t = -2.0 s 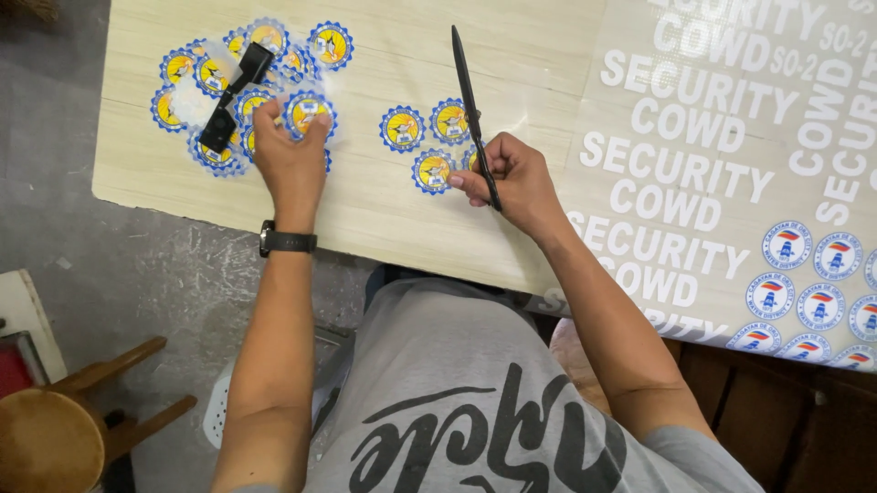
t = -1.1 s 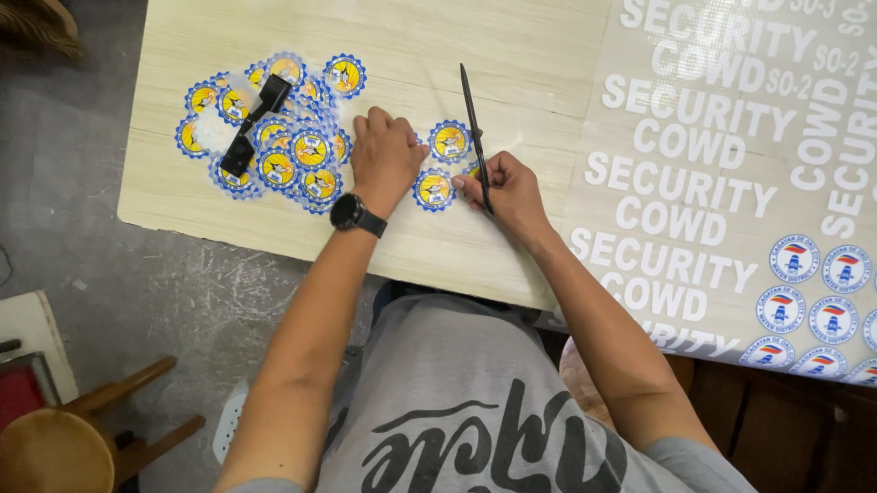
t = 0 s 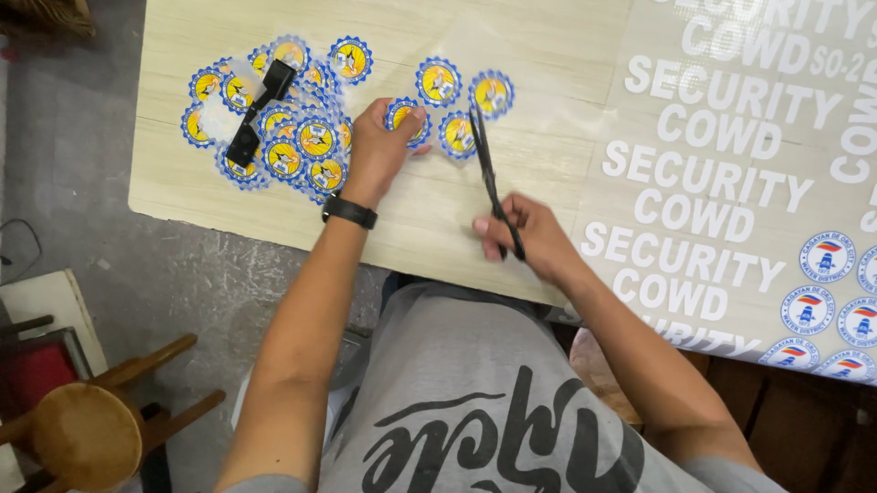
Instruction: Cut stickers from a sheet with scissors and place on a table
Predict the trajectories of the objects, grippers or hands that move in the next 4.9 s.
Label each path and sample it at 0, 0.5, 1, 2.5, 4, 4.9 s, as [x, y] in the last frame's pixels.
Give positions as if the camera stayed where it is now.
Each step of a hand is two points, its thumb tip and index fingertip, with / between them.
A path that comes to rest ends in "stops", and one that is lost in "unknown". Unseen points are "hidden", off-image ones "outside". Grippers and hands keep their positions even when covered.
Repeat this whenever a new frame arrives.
black scissors: [489, 178] [471, 202] [467, 192] [481, 184] [476, 167] [538, 123]
small clear sheet of yellow and blue stickers: [449, 110] [459, 103] [464, 115] [467, 122] stops
round yellow and blue sticker with white back: [407, 122] [426, 133] [428, 143] [425, 142] [418, 147] hidden
left hand: [419, 111]/[407, 107] [434, 117]/[421, 120] [444, 128]/[425, 129] [445, 135]/[435, 120] [435, 145]/[420, 103] [417, 108]/[392, 78]
right hand: [470, 222]/[492, 228] [456, 225]/[471, 245] [449, 222]/[467, 238] [476, 230]/[513, 223] [477, 212]/[508, 198] [512, 169]/[545, 173]

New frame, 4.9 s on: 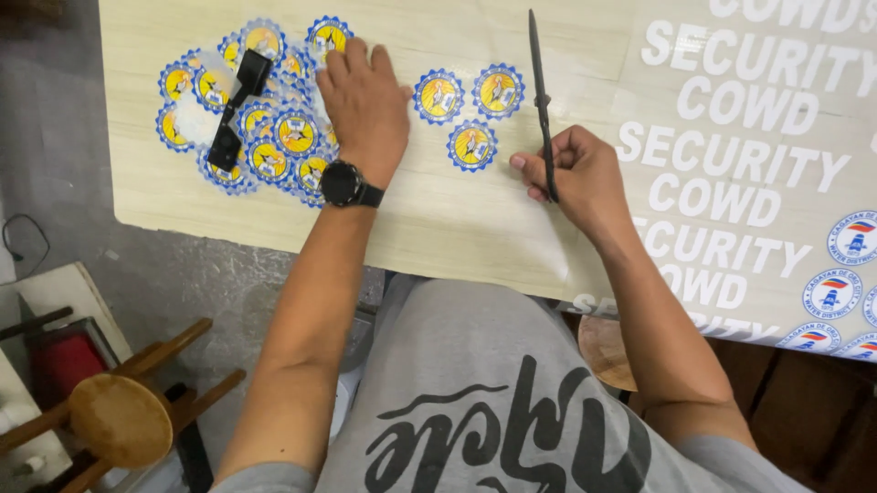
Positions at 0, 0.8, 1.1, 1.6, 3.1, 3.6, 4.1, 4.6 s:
black scissors: [543, 107] [520, 154] [522, 151] [487, 210] [494, 185] [500, 196] [492, 195] [476, 181]
small clear sheet of yellow and blue stickers: [470, 110] [468, 127] [475, 150] [444, 92] [467, 124] [461, 155] [461, 168] [449, 154]
round yellow and blue sticker: [438, 97] [433, 121] [437, 153] [418, 108] [441, 141] [433, 159] [436, 171] [421, 145]
left hand: [409, 89]/[379, 56] [463, 111]/[412, 82] [451, 145]/[427, 145] [417, 93]/[382, 120] [444, 128]/[433, 113] [442, 146]/[429, 135] [445, 162]/[441, 136] [422, 130]/[422, 136]
right hand: [515, 159]/[552, 163] [498, 199]/[530, 203] [494, 191]/[525, 197] [476, 254]/[512, 254] [483, 233]/[518, 233] [496, 247]/[527, 238] [491, 245]/[520, 235] [469, 231]/[507, 225]

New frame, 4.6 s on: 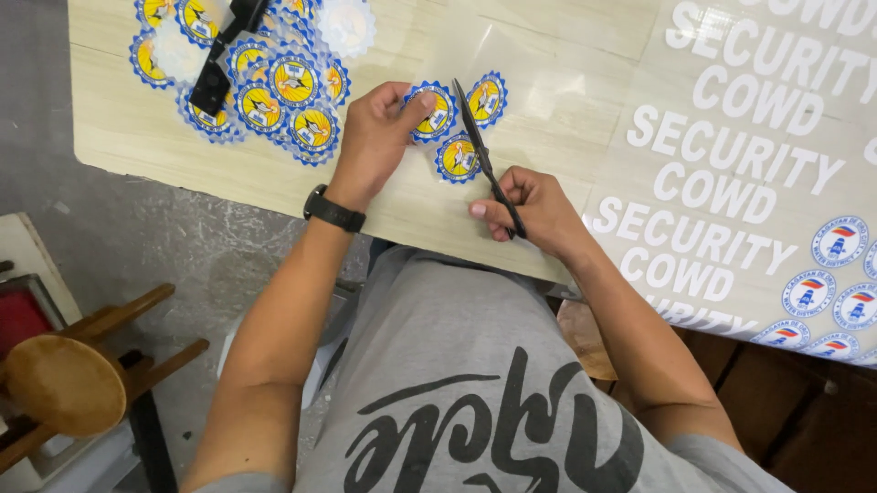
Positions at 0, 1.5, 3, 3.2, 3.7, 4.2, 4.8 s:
black scissors: [484, 156] [473, 140] [498, 196] [493, 184] [487, 175] [485, 161] [585, 96]
small clear sheet of yellow and blue stickers: [466, 120] [439, 129] [495, 101] stops
round yellow and blue sticker: [429, 112] [409, 114] [451, 111] [452, 119] [446, 120] [443, 119] [391, 111]
left hand: [433, 95]/[430, 103] [426, 104]/[420, 108] [458, 108]/[446, 98] [461, 114]/[449, 106] [458, 117]/[445, 103] [457, 119]/[442, 100] [361, 92]/[337, 41]
right hand: [472, 208]/[511, 205] [471, 200]/[506, 187] [486, 238]/[512, 246] [480, 222]/[508, 234] [474, 218]/[505, 227] [471, 209]/[491, 214] [544, 150]/[576, 159]

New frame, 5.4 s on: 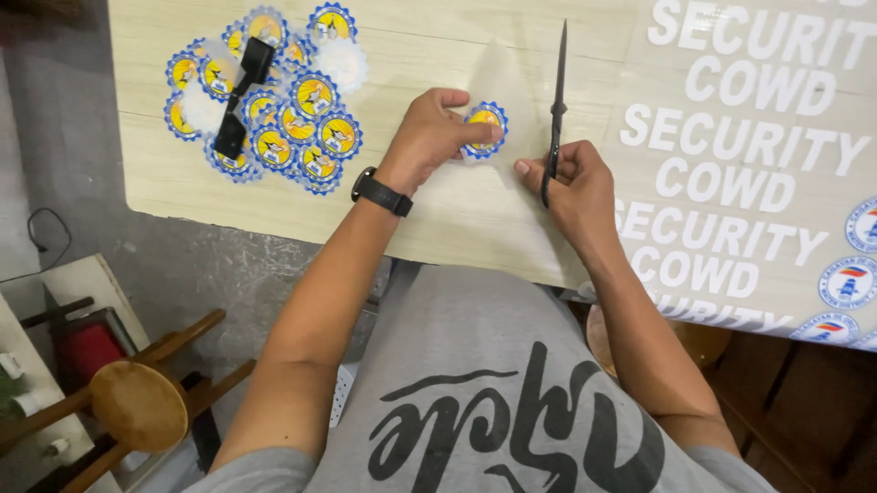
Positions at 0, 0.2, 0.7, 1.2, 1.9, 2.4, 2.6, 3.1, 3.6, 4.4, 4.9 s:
black scissors: [558, 112] [552, 113] [526, 184] [525, 149] [525, 137] [553, 110] [544, 132] [529, 203] [509, 183] [507, 184] [506, 155]
small clear sheet of yellow and blue stickers: [482, 130] [473, 133] [467, 68] [486, 87] [478, 90] [459, 108] [439, 113] [420, 118] [428, 136] [436, 98] [451, 105]
left hand: [501, 132]/[470, 101] [468, 123]/[457, 118] [460, 83]/[436, 104] [482, 98]/[467, 126] [474, 98]/[451, 131] [458, 103]/[443, 119] [446, 108]/[437, 71] [419, 107]/[419, 78] [430, 128]/[427, 89] [427, 84]/[409, 73] [440, 93]/[426, 84]
right hand: [519, 165]/[550, 167] [516, 166]/[550, 169] [509, 230]/[534, 234] [500, 197]/[514, 198] [501, 190]/[527, 193] [522, 164]/[549, 169] [524, 191]/[548, 186] [536, 261]/[557, 237] [515, 248]/[545, 222] [498, 241]/[522, 226] [493, 218]/[526, 206]

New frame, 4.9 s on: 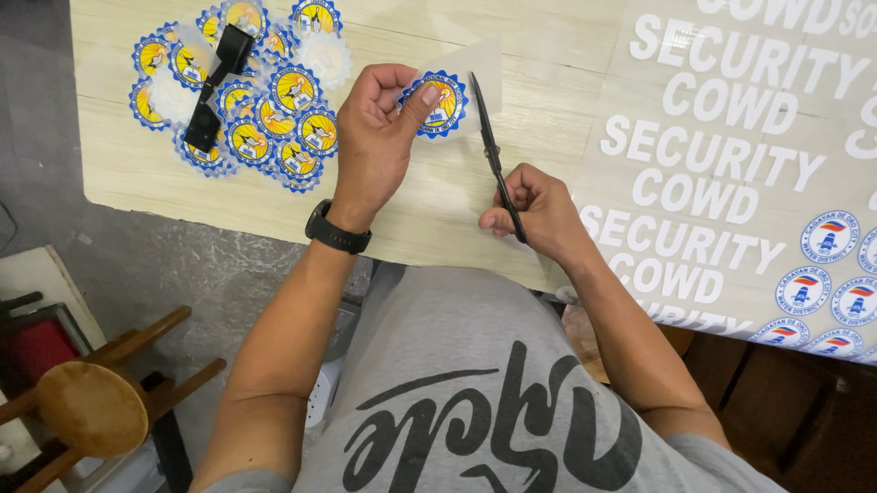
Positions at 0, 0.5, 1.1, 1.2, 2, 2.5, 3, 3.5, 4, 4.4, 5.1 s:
black scissors: [493, 156] [486, 149] [443, 180] [450, 186] [841, 275] [871, 211] [833, 229] outside outside outside [745, 365]
small clear sheet of yellow and blue stickers: [436, 103] [433, 120] [302, 127] [511, 112] stops
large clear sheet with SECURITY COWD text and logos: [737, 171] [737, 171] [737, 171] [737, 171] [707, 257] [750, 229] [720, 232] [718, 233] [760, 264] [764, 287] [745, 289]
left hand: [431, 91]/[416, 81] [437, 107]/[422, 94] [308, 112]/[283, 75] [301, 97]/[276, 60] [602, 163]/[607, 119] [701, 251]/[690, 206] [680, 224]/[669, 180] [723, 303]/[692, 321] [765, 301]/[732, 303] [720, 294]/[708, 297] [719, 303]/[697, 298]
right hand: [478, 219]/[512, 207] [465, 219]/[502, 203] [420, 234]/[456, 235] [433, 238]/[467, 238] [785, 302]/[851, 288] [843, 194]/outside [800, 235]/[852, 230] [838, 257]/outside [854, 267]/outside [831, 354]/[850, 348] [735, 387]/[728, 401]

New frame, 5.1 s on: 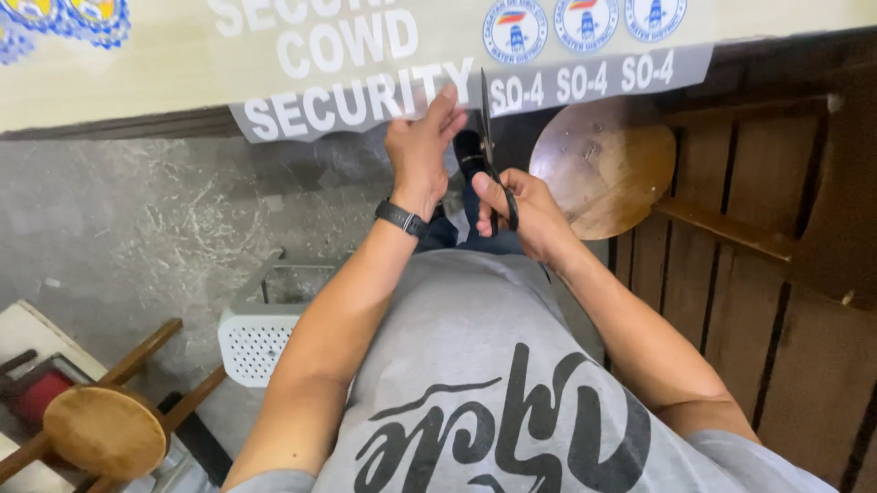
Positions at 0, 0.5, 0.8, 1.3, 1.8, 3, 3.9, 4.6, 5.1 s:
black scissors: [488, 148] [478, 150] [474, 143] [472, 134] [472, 116] [466, 62] outside outside outside
large clear sheet with SECURITY COWD text and logos: [459, 58] [445, 62] [444, 75] [440, 73] [441, 65] outside outside outside outside
left hand: [449, 89]/[446, 97] [443, 96]/[440, 106] [440, 98]/[432, 108] [441, 97]/[435, 107] [439, 97]/[436, 108] [432, 97]/[429, 107] [401, 67]/[403, 84] [395, 88]/[397, 96] [393, 78]/[389, 90]
right hand: [475, 175]/[497, 197] [459, 177]/[484, 198] [456, 174]/[488, 195] [454, 149]/[467, 179] [453, 134]/[470, 163] [444, 82]/[466, 114] [436, 10]/[463, 55] [484, 13]/[518, 59] [559, 17]/[583, 10]

